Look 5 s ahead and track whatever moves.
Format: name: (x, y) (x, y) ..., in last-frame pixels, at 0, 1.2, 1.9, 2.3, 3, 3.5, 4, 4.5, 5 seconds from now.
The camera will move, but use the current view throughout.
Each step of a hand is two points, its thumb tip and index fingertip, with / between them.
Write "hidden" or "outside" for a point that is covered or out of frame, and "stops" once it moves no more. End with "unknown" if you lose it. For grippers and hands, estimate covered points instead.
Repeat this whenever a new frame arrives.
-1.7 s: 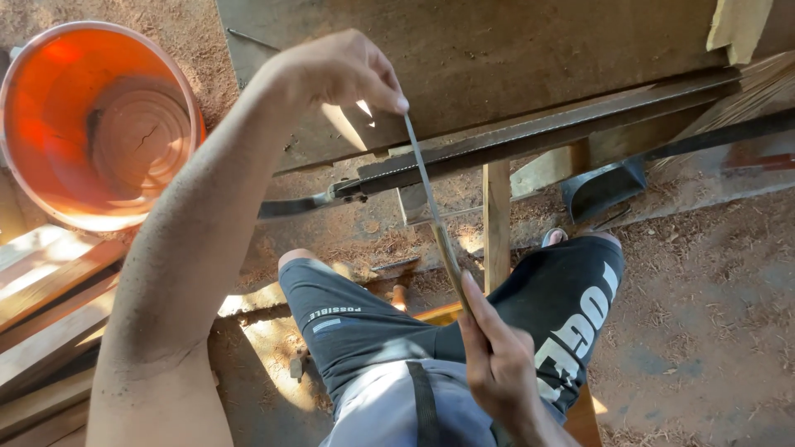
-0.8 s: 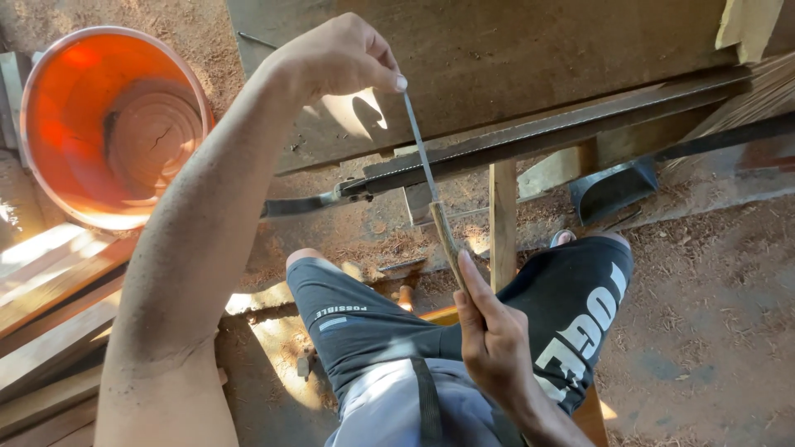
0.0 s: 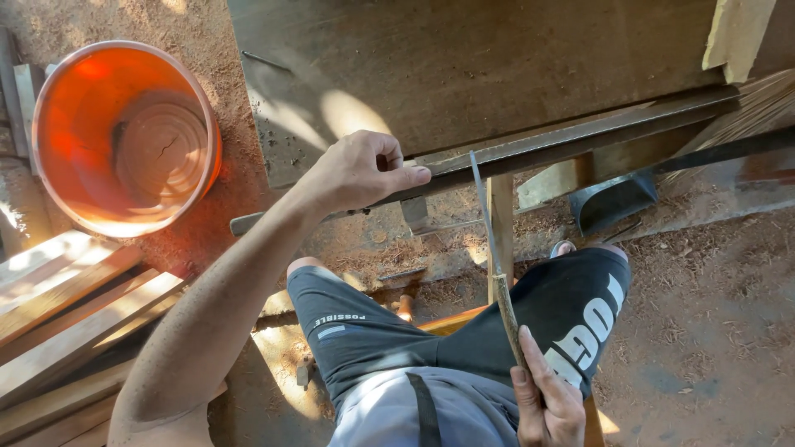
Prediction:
metal file with wooden handle: (499, 276) (461, 280) (454, 239) (450, 252) (492, 269) (586, 262) (607, 281) (598, 275) (610, 270)
left hand: (423, 176)/(389, 185) (427, 164)/(419, 158) (418, 116)/(412, 116) (415, 139)/(405, 138) (438, 167)/(401, 178) (462, 167)/(451, 122) (487, 303)/(488, 287) (477, 284)/(470, 258) (530, 211)/(522, 156)
right hand: (520, 369)/(528, 332) (489, 370)/(495, 329) (480, 334)/(487, 292) (475, 345)/(481, 301) (519, 360)/(525, 322) (574, 348)/(592, 317) (589, 348)/(606, 324) (585, 342)/(601, 316) (597, 336)/(612, 310)

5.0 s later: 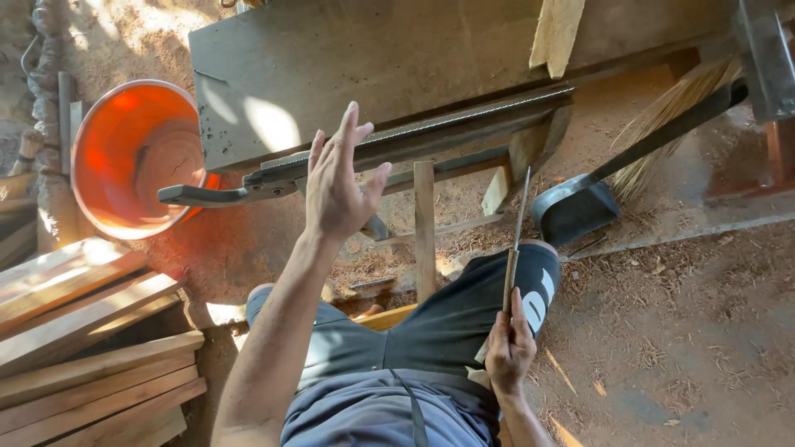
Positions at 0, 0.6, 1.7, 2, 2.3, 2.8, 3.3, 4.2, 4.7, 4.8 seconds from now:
metal file with wooden handle: (513, 251) (507, 252) (501, 243) (500, 247) (493, 253) (467, 254) (464, 250) (494, 263) (502, 258) (504, 253)
light wooden stick: (425, 231) (425, 231) (425, 231) (425, 231) (425, 231) (425, 231) (425, 231) (425, 231) (425, 231) (410, 238)
left hand: (383, 167)/(347, 108) (390, 160)/(371, 125) (482, 147)/(468, 94) (481, 142)/(470, 97) (491, 141)/(484, 102) (510, 160)/(519, 97) (531, 168)/(543, 98) (528, 166)/(542, 106) (426, 238)/(389, 204) (424, 245)/(392, 219)
right hand: (500, 316)/(515, 290) (500, 315)/(512, 290) (492, 302)/(508, 279) (489, 303)/(506, 281) (483, 310)/(502, 288) (458, 305)/(475, 286) (452, 306)/(470, 287) (479, 315)/(496, 293) (490, 314)/(504, 293) (491, 310)/(505, 290)

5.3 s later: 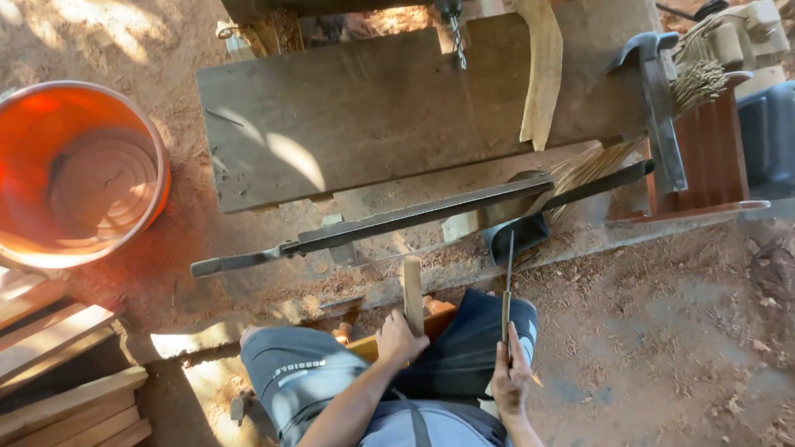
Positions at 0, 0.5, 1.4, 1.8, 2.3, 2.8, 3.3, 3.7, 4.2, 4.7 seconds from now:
metal file with wooden handle: (507, 292) (516, 305) (518, 302) (516, 305) (513, 305) (508, 302) (501, 298) (495, 295) (499, 301) (504, 298)
wooden saw vise with clamped handsaw: (416, 217) (416, 217) (372, 230) (238, 285) (194, 332) (234, 327) (207, 331) (205, 331) (206, 315) (120, 290)
light wooden stick: (414, 304) (422, 337) stops
left hand: (425, 339)/(400, 319) (413, 267)/(393, 253) (397, 217)/(397, 209) (209, 295)/(233, 245) (167, 325)/(209, 304) (230, 307)/(260, 303) (273, 336)/(246, 301) (281, 351)/(240, 311) (355, 397)/(284, 349) (182, 302)/(156, 269)
right hand: (501, 347)/(511, 327) (507, 356)/(520, 336) (512, 348)/(523, 327) (514, 354)/(524, 334) (517, 355)/(523, 334) (512, 351)/(520, 330) (502, 347)/(510, 323) (498, 346)/(506, 321) (501, 350)/(509, 327) (508, 350)/(516, 329)

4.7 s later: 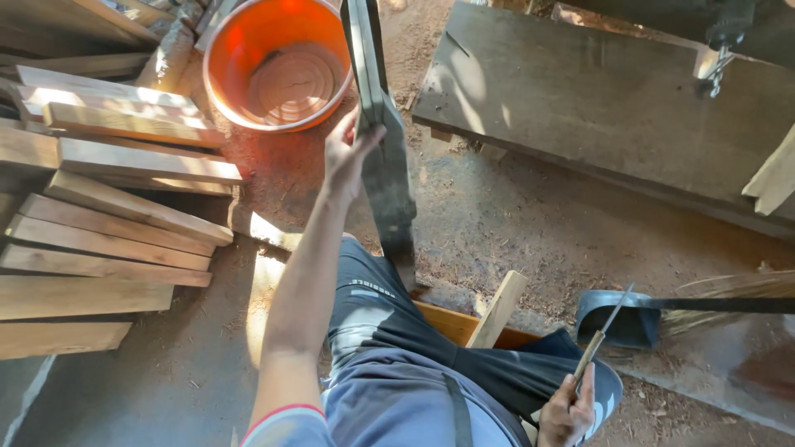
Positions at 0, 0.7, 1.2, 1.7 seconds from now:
metal file with wooden handle: (600, 333) (596, 336) (595, 337) (612, 359)
wooden saw vise with clamped handsaw: (370, 87) (350, 49) (347, 51) (356, 37)
left hand: (382, 135)/(369, 104) (354, 70)/(353, 60) (348, 65)/(348, 55) (307, 84)/(321, 71)
right hand: (573, 379)/(592, 368) (572, 384)/(592, 372) (573, 384)/(593, 371) (587, 409)/(609, 397)

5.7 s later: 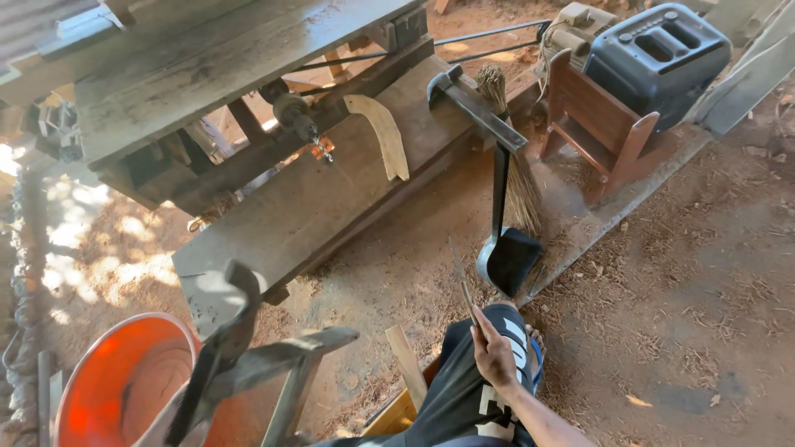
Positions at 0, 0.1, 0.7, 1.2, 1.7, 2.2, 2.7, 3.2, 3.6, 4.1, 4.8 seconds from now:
metal file with wooden handle: (465, 286) (464, 290) (464, 300) (454, 299) (451, 303) (450, 300) (448, 306) (457, 320) (437, 316) (451, 317) (376, 350)
wooden saw vise with clamped handsaw: hidden (218, 376) (339, 280) (344, 254) (336, 259) stops
light wooden stick: (406, 365) (406, 365) (406, 365) (406, 365) (406, 365) (406, 365) (389, 394) (343, 378) (350, 386) (350, 380) (320, 389)
right hand: (473, 329)/(477, 304) (472, 330)/(475, 306) (471, 343)/(474, 319) (463, 343)/(467, 319) (462, 344)/(465, 322) (461, 344)/(464, 320) (459, 353)/(461, 333) (453, 367)/(464, 348) (436, 365)/(444, 345) (449, 373)/(459, 349) (384, 423)/(388, 392)

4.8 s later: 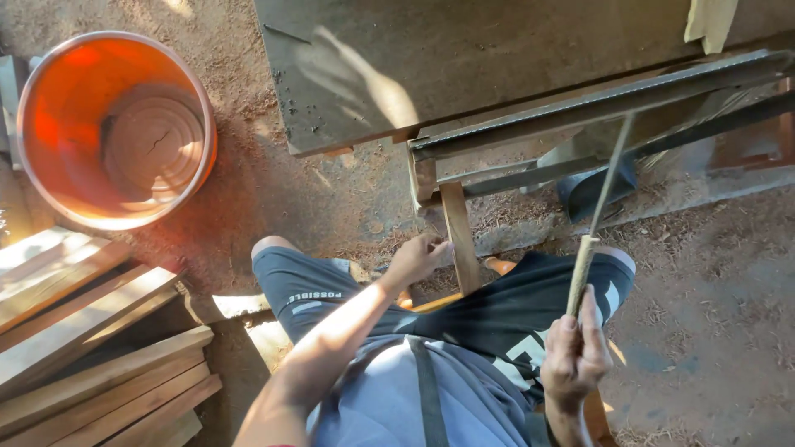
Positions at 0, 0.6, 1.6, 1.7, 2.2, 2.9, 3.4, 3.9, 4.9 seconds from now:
metal file with wooden handle: (589, 238) (470, 245) (444, 226) (445, 224) (525, 233) (503, 235) (488, 237) (473, 232) (475, 237)
light wooden stick: (461, 238) (461, 238) (461, 238) (461, 238) (461, 238) (470, 225) (475, 240) stops
left hand: (449, 241)/(441, 242) (420, 88)/(419, 85) (424, 115)/(420, 110) (424, 115)/(420, 110) (460, 230)/(440, 227) (478, 244)/(474, 256) (429, 146)/(429, 152) (447, 118)/(445, 110) (449, 118)/(445, 116)
right hand: (572, 319)/(590, 291) (486, 327)/(496, 294) (458, 307)/(470, 273) (458, 308)/(470, 274) (523, 321)/(543, 292) (514, 323)/(527, 289) (507, 317)/(516, 282) (490, 315)/(501, 279) (498, 332)/(506, 290)

